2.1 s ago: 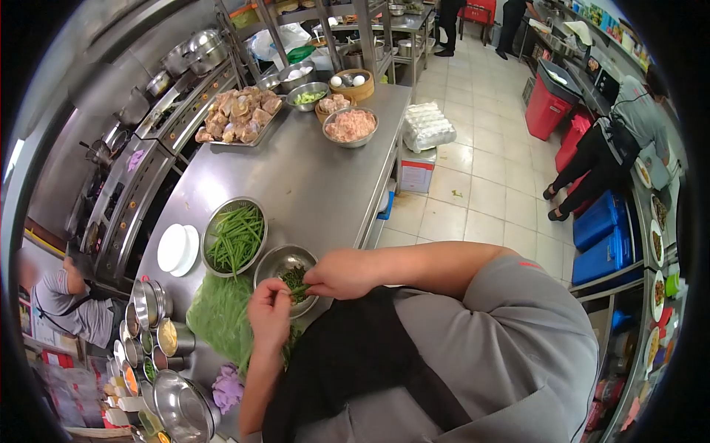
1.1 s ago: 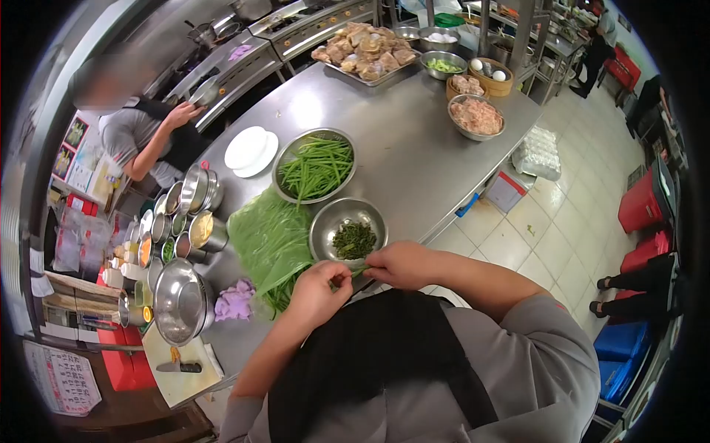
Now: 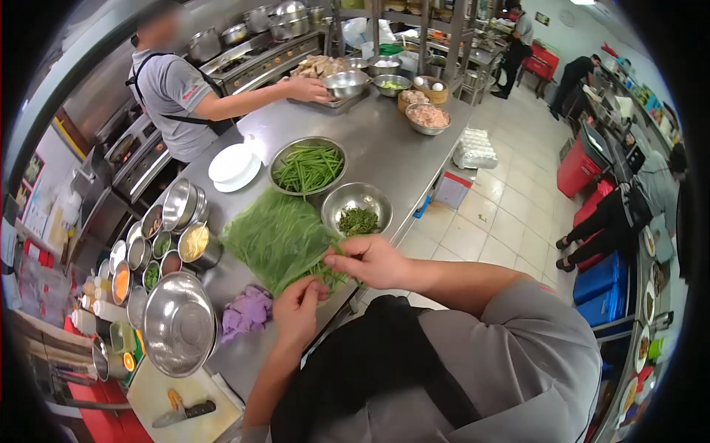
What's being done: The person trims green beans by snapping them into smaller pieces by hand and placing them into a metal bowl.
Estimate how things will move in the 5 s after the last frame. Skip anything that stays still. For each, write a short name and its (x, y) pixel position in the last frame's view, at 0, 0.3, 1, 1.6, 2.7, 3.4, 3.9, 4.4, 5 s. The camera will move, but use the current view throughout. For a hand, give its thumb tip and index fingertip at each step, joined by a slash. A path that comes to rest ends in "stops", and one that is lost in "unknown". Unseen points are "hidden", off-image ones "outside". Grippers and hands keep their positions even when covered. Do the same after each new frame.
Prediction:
small bunch of green beans: (336, 250) (326, 256) (361, 173) (332, 196) hidden hidden hidden hidden hidden
left hand: (313, 283)/(318, 279) (298, 290)/(297, 287) (329, 222)/(322, 205) (329, 233)/(333, 233) (356, 235)/(347, 214) (303, 290)/(294, 280) (323, 265)/(309, 260) (308, 263)/(296, 263) (305, 258)/(299, 260)
right hand: (330, 262)/(327, 263) (318, 269)/(319, 272) (356, 169)/(346, 175) (332, 185)/(325, 190) (331, 156)/(324, 145) (300, 141)/(298, 137) (284, 187)/(281, 181) (333, 187)/(331, 182) (330, 212)/(330, 209)

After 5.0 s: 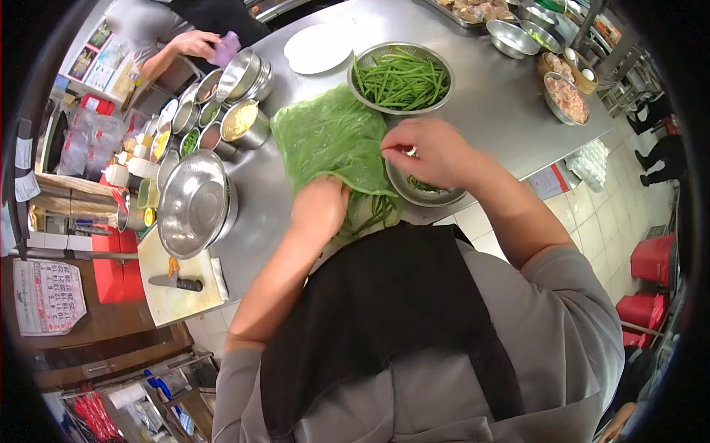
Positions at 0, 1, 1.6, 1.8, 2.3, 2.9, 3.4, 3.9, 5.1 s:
small bunch of green beans: hidden (309, 183) (342, 182) (335, 181) (342, 180) (324, 163) (356, 183) (346, 183) (345, 193)
left hand: (344, 188)/(338, 186) (286, 197)/(285, 186) (327, 197)/(327, 186) (321, 195)/(321, 183) (321, 193)/(322, 180) (311, 181)/(315, 170) (346, 202)/(352, 195) (347, 193)/(357, 200) (353, 197)/(365, 201)
right hand: (390, 156)/(394, 150) (357, 170)/(350, 163) (389, 159)/(389, 161) (418, 149)/(409, 145) (394, 177)/(395, 171) (414, 145)/(416, 153) (357, 176)/(356, 177) (378, 170)/(369, 166) (404, 176)/(405, 163)

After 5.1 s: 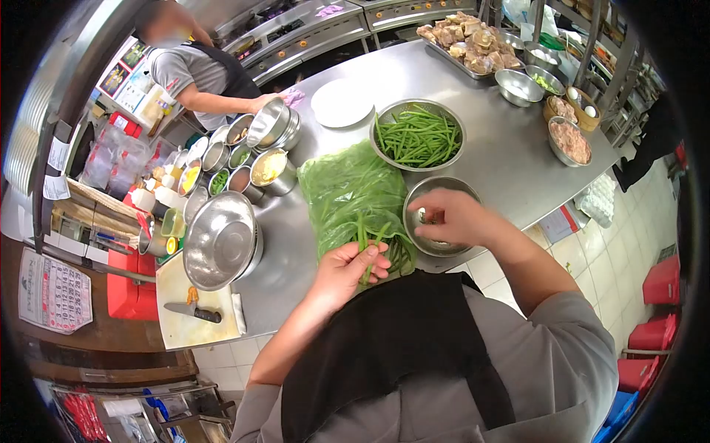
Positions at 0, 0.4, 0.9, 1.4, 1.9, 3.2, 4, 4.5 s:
small bunch of green beans: (367, 244) (362, 251) (339, 237) (326, 233) (334, 227) (354, 238) (378, 252) hidden
left hand: (374, 247)/(384, 252) (378, 249)/(387, 255) (339, 228)/(358, 224) (319, 216)/(341, 207) (327, 214)/(349, 203) (351, 227)/(373, 220) (395, 254)/(408, 238) (369, 256)/(367, 242)
right hand: (419, 230)/(420, 218) (370, 243)/(373, 239) (378, 259)/(385, 255) (373, 252)/(370, 250) (358, 239)/(354, 236) (383, 251)/(383, 244) (396, 269)/(381, 258) (418, 145)/(421, 120)

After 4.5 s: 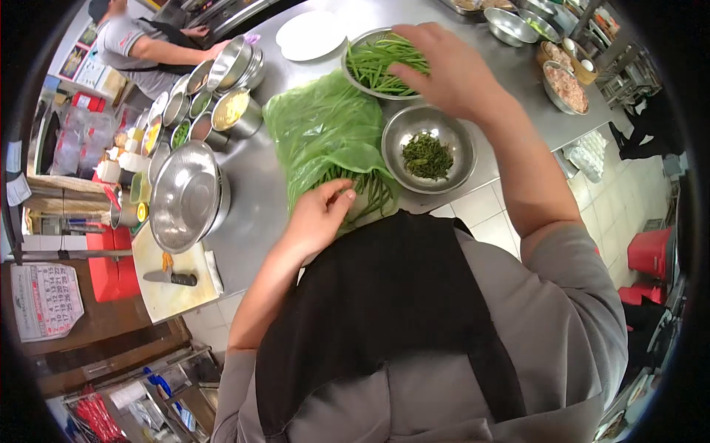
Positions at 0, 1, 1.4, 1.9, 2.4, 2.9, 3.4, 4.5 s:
handful of green beans: hidden hidden (327, 187) (337, 191) (345, 192) (343, 197) (351, 194) (345, 177)
left hand: (344, 195)/(342, 179) (325, 185)/(316, 183) (323, 195)/(313, 193) (330, 203)/(334, 210) (342, 198)/(347, 206) (351, 203)/(349, 204) (355, 206)/(350, 202) (337, 186)/(341, 188)
right hand: (398, 64)/(401, 37) (407, 139)/(404, 121) (404, 148)/(397, 132) (371, 172)/(370, 165) (385, 161)/(382, 160) (363, 192)/(363, 187) (369, 185)/(370, 180) (422, 133)/(425, 128)

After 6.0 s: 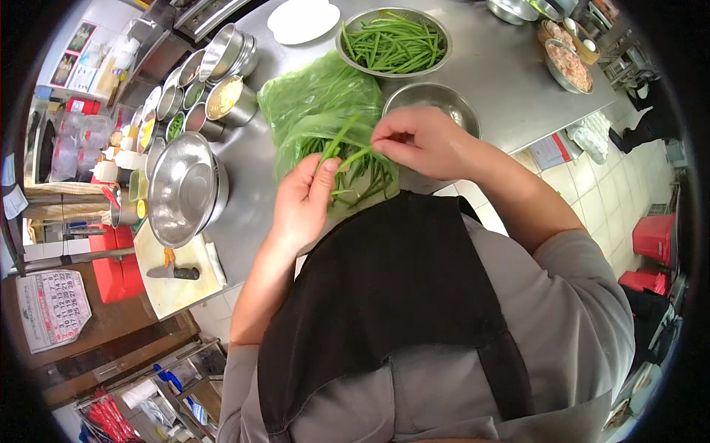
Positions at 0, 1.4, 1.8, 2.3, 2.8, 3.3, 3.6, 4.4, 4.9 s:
handful of green beans: (338, 155) (341, 153) (354, 162) (351, 203) (313, 161) (313, 162) (312, 162) (321, 159) (324, 165)
left hand: (333, 163)/(343, 171) (339, 167)/(347, 182) (351, 168)/(363, 182) (373, 181)/(384, 190) (304, 129)/(340, 129) (310, 133)/(340, 133) (313, 136)/(341, 132) (312, 131)/(341, 125) (317, 142)/(342, 140)
right hand: (381, 153)/(382, 145) (388, 121)/(382, 117) (361, 121)/(348, 112) (324, 177)/(339, 170) (352, 172)/(361, 162) (359, 167)/(356, 163) (357, 167)/(357, 163) (377, 141)/(368, 127) (349, 159)/(354, 154)

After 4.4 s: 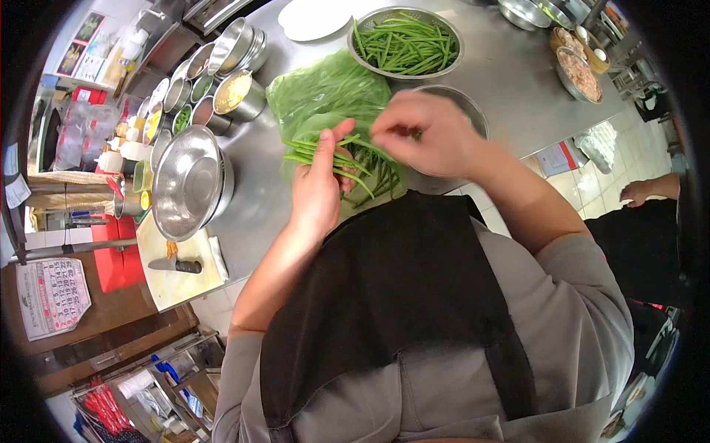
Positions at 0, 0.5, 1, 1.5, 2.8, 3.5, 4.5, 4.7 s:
handful of green beans: (330, 158) (332, 165) (339, 159) (337, 170) (336, 171) (341, 176) (331, 167) (328, 165)
left hand: (322, 130)/(351, 125) (326, 141)/(352, 140) (328, 133)/(357, 129) (332, 142)/(361, 142) (328, 146)/(355, 133) (335, 147)/(361, 137) (325, 144)/(350, 130) (318, 144)/(344, 132)
right hand: (387, 143)/(378, 128) (358, 160)/(363, 155) (377, 165)/(374, 155) (373, 168)/(377, 164) (393, 171)/(391, 164) (421, 114)/(419, 108) (388, 170)/(383, 165) (400, 143)/(394, 138)

